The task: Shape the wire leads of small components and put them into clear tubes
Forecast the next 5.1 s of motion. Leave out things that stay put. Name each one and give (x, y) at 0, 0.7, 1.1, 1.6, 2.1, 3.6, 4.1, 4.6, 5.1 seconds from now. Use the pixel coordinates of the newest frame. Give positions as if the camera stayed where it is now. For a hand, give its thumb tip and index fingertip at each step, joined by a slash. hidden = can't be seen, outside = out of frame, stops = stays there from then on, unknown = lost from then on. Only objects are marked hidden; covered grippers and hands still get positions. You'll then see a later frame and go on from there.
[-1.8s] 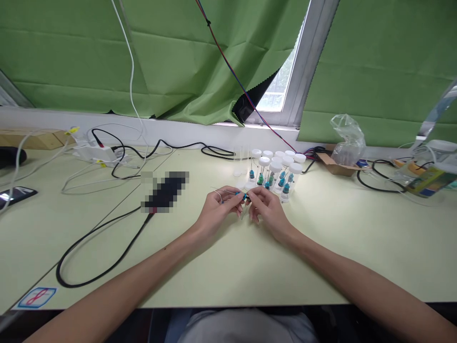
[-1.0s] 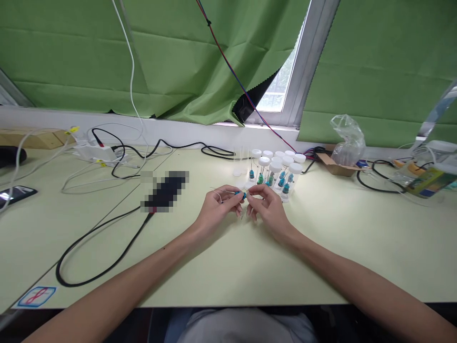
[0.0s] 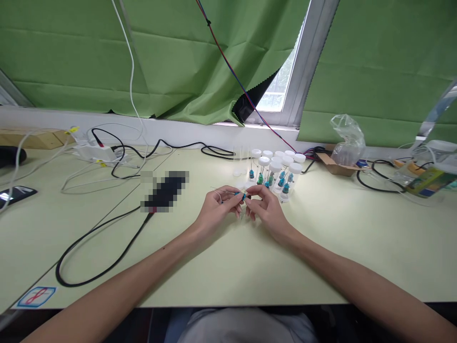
right hand: (246, 198)/(249, 194) (251, 189)/(248, 202) (245, 197)/(247, 202) (253, 188)/(249, 212) (247, 194)/(249, 208) (243, 199)/(246, 197) (247, 195)/(247, 207) (250, 191)/(248, 216) (244, 197)/(246, 201)

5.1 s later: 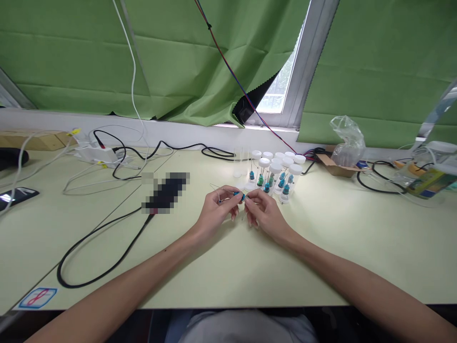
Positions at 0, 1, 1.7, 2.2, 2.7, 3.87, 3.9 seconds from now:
right hand: (245, 198)/(247, 202) (246, 198)/(246, 200) (250, 193)/(249, 213) (247, 196)/(247, 206) stops

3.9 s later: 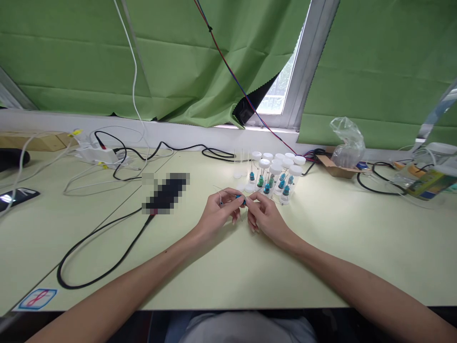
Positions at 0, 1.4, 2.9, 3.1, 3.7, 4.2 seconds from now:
right hand: (245, 199)/(248, 208) (248, 197)/(247, 211) (248, 197)/(247, 213) (247, 198)/(246, 212) (249, 196)/(247, 215) (249, 196)/(251, 224)

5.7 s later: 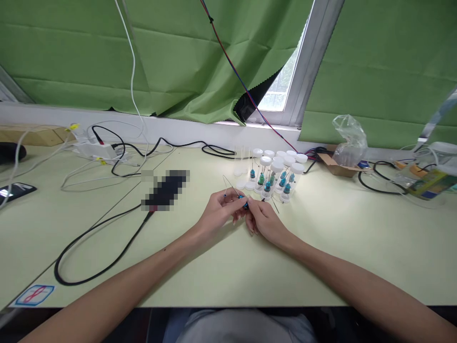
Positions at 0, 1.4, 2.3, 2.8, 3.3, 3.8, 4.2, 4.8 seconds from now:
right hand: (247, 197)/(249, 228) (253, 193)/(248, 218) (251, 194)/(249, 216) (247, 197)/(247, 213) (250, 195)/(247, 221) (248, 196)/(250, 229) stops

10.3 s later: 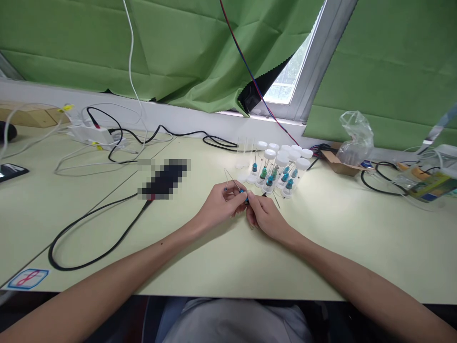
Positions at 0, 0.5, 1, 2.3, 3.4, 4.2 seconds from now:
right hand: (248, 191)/(251, 223) (248, 191)/(251, 221) (249, 191)/(251, 222) (248, 191)/(251, 221) (253, 189)/(250, 217) (250, 190)/(248, 212)

